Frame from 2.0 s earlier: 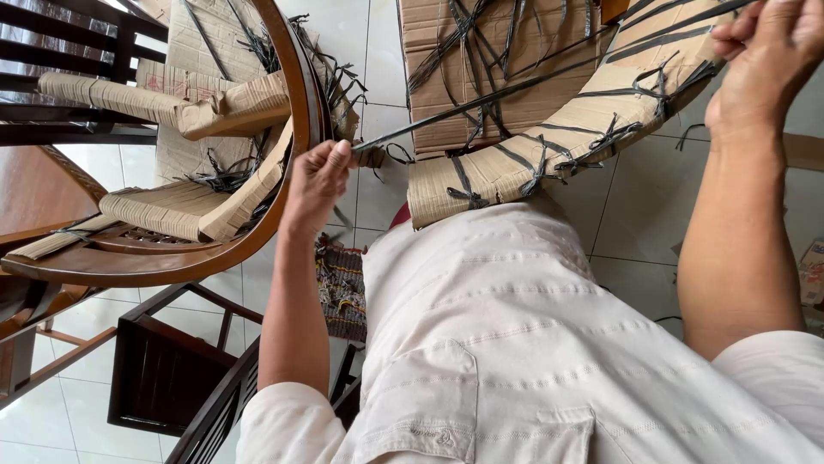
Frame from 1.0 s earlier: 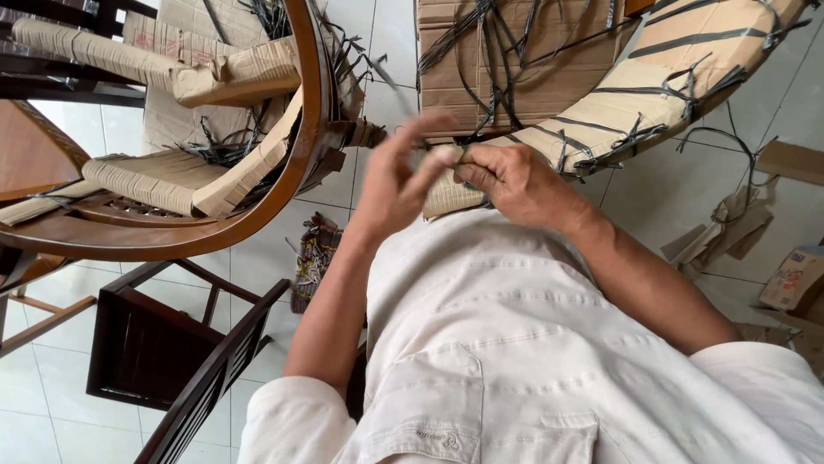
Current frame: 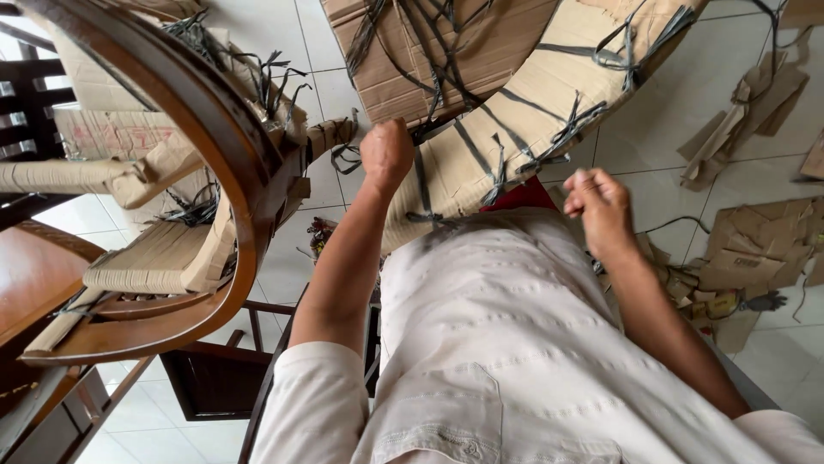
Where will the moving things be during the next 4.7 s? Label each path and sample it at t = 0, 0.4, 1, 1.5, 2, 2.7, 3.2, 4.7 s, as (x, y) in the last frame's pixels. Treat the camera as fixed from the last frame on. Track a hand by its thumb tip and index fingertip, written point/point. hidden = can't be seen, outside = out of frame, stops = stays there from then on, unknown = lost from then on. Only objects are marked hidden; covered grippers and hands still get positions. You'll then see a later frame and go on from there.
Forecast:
black plastic tie strap: (418, 134) (430, 126) (429, 131) (422, 137) (433, 155) (460, 189) (504, 223) (465, 203)
left hand: (401, 139)/(402, 145) (423, 142)/(424, 143) (431, 142)/(428, 149) (410, 147)/(403, 142) (405, 164)/(386, 181) (550, 255)/(537, 254) (493, 200)/(491, 194) (468, 200)/(454, 209)
right hand: (583, 171)/(568, 184) (533, 226)/(536, 229) (470, 240)/(476, 247) (477, 214)/(477, 227) (497, 233)/(493, 243) (485, 198)/(458, 216) (498, 199)/(488, 207) (471, 224)/(475, 192)

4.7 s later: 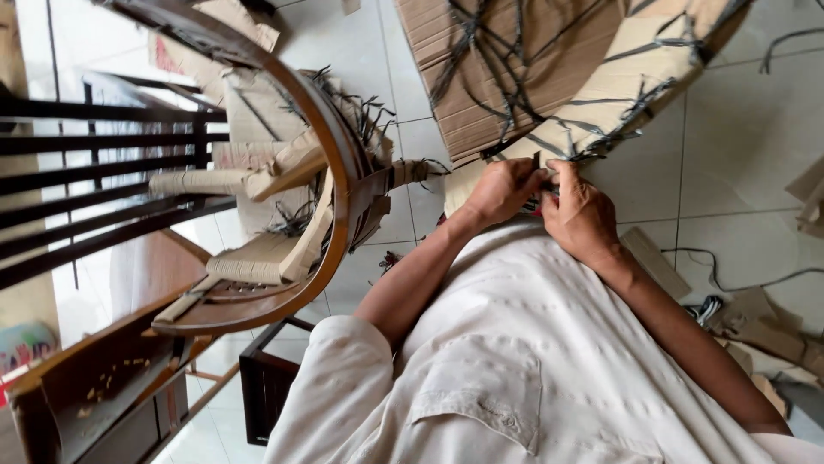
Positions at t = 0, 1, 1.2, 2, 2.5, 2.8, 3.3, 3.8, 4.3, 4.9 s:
black plastic tie strap: (541, 177) (528, 179) (527, 175) (548, 185) (547, 195) (566, 195) (550, 172) (537, 169) (542, 169) (546, 182)
left hand: (543, 174)/(529, 187) (532, 162)/(527, 184) (527, 160)/(523, 184) (566, 193)/(550, 186) (510, 183)/(509, 186) (544, 173)/(546, 177) (549, 181)/(548, 177) (548, 176)/(542, 182) (542, 169)/(535, 165) (541, 189)/(543, 160)
right hand: (547, 196)/(550, 164) (530, 190)/(539, 166) (538, 188)/(535, 173) (560, 183)/(557, 186) (587, 212)/(587, 215) (603, 212)/(600, 214) (559, 153)/(558, 151) (557, 176)/(545, 173) (546, 186)/(553, 175) (545, 192)/(548, 183)

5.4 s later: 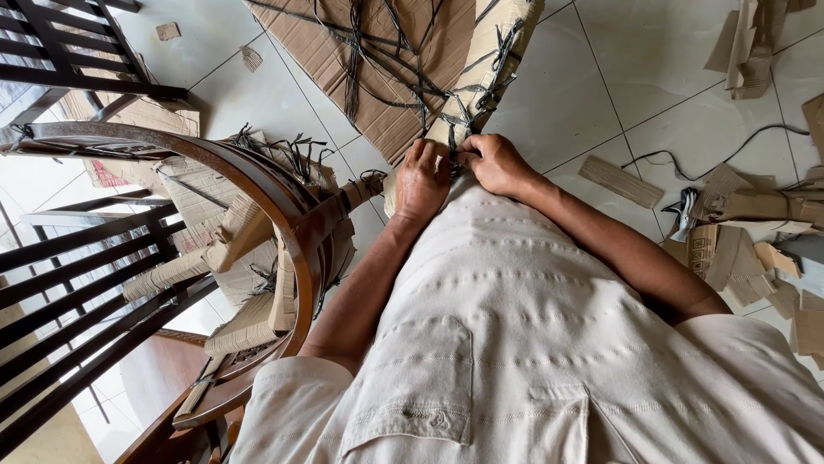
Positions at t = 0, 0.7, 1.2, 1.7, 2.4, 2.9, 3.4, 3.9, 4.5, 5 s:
black plastic tie strap: (455, 156) (457, 156) (457, 159) (457, 160) (455, 163) (455, 159) (461, 157) (419, 161) stops
black plastic tie strap: hidden hidden hidden hidden hidden hidden hidden hidden outside (435, 15)
left hand: (444, 156)/(446, 157) (455, 161)/(452, 155) (460, 167)/(452, 152) (455, 162)/(453, 153) (459, 168)/(453, 161) (455, 165)/(455, 163) (437, 174)/(430, 170) (411, 151)/(414, 164) (393, 136)/(394, 149) (395, 145)/(395, 156)
right hand: (459, 157)/(457, 158) (464, 149)/(462, 151) (462, 146)/(461, 153) (467, 150)/(466, 155) (461, 152)/(462, 159) (464, 151)/(470, 150) (489, 144)/(497, 148) outside outside outside

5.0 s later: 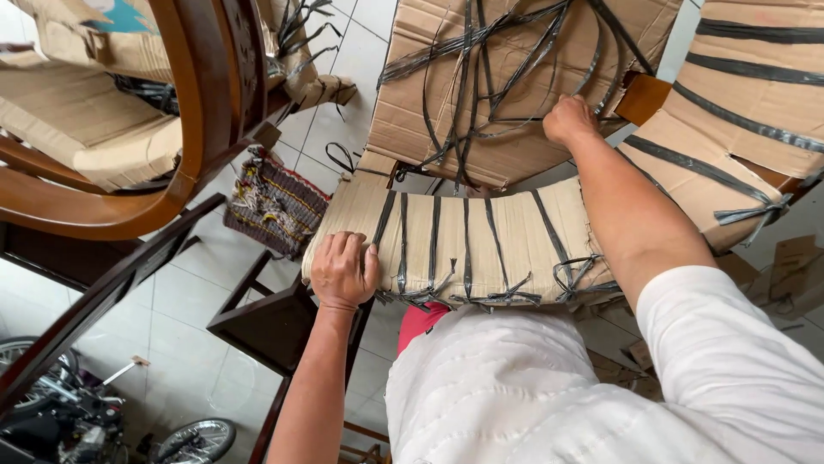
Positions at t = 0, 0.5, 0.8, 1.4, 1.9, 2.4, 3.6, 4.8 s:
black plastic tie strap: (534, 120) (644, 63) (570, 273) (419, 358) (453, 378) (465, 358) (505, 354) (519, 378)
left hand: (373, 246)/(364, 243) (371, 257)/(366, 252) (370, 269)/(364, 259) (414, 344)/(410, 339) (450, 378)/(457, 369) (466, 337)/(470, 341) (515, 343)/(506, 333) (524, 360)/(521, 353)
right hand: (558, 112)/(559, 104) (645, 67)/(658, 45) (579, 272)/(581, 253) (449, 353)/(454, 354) (464, 370)/(454, 343) (478, 365)/(486, 350) (518, 350)/(528, 326) (538, 375)/(532, 359)

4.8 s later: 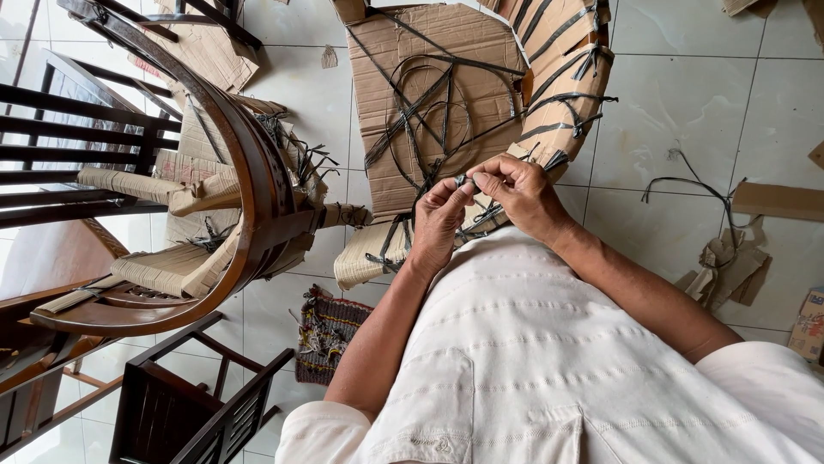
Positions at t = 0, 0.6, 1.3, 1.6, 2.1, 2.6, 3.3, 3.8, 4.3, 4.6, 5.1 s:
black plastic tie strap: (465, 183) (473, 184) (476, 182) (475, 183) (487, 179) (484, 178) (481, 195) (478, 202) (474, 183) (509, 153) (502, 180)
left hand: (472, 184)/(471, 185) (478, 189)/(477, 190) (474, 180)/(479, 186) (476, 189)/(480, 193) (487, 186)/(492, 189) (481, 186)/(485, 195) (483, 194)/(491, 212) (482, 201)/(485, 211) (434, 210)/(440, 219) (363, 212)/(364, 231) (291, 196)/(286, 224)
right hand: (478, 177)/(471, 173) (479, 167)/(479, 166) (481, 165)/(482, 164) (481, 165)/(483, 167) (493, 160)/(493, 167) (494, 158)/(490, 164) (478, 180)/(491, 192) (474, 195)/(488, 212) (512, 152)/(524, 174) (653, 81)/(652, 111) (749, 147)/(734, 156)

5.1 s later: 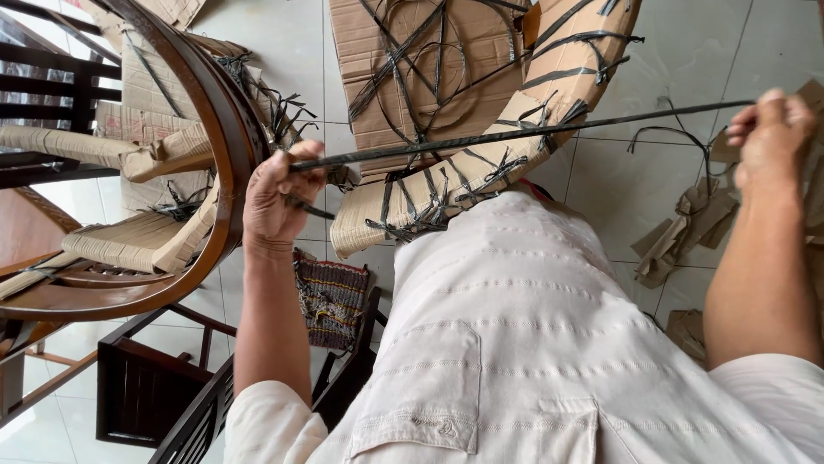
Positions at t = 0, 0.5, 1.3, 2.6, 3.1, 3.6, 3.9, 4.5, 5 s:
black plastic tie strap: (521, 133) (408, 176) (469, 166) (469, 146) (485, 155) (466, 142) (493, 125) (542, 138) (522, 146)
left hand: (284, 156)/(281, 190) (371, 97)/(383, 73) (481, 137)/(478, 116) (460, 147)/(465, 148) (453, 157)/(442, 157) (440, 144)/(427, 151) (496, 131)/(481, 151) (578, 141)/(577, 150) (524, 145)/(538, 130)
right hand: (775, 92)/(758, 103) (579, 141)/(573, 126) (462, 169)/(466, 195) (531, 192)/(518, 207) (521, 178)/(533, 151) (518, 178)/(518, 188) (547, 187)/(544, 192) (542, 143)/(547, 155) (532, 140)/(532, 148)

